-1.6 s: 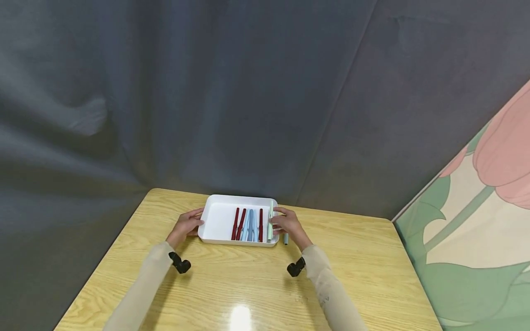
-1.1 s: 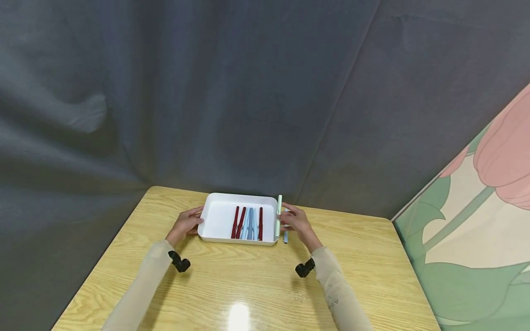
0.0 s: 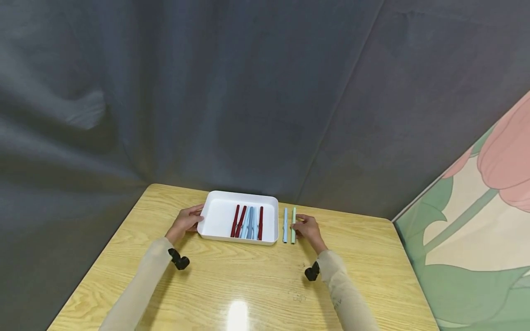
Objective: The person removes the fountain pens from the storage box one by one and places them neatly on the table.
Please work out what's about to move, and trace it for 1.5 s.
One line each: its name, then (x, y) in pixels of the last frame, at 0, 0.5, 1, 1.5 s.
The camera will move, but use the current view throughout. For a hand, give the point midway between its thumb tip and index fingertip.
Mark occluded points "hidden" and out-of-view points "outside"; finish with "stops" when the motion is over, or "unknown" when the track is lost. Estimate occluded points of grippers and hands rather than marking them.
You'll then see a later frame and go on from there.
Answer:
right hand: (300, 221) (298, 221) (301, 216) (288, 206)

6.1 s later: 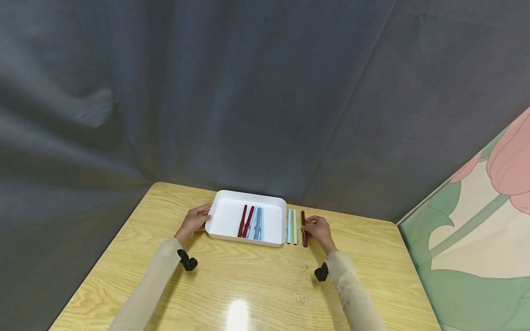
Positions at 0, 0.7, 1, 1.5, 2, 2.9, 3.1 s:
right hand: (310, 226) (309, 225) (310, 223) (312, 222) (313, 212) (288, 207) (282, 212)

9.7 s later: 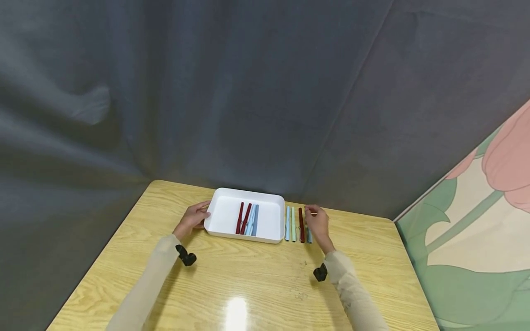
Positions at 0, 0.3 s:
right hand: (312, 209) (297, 208)

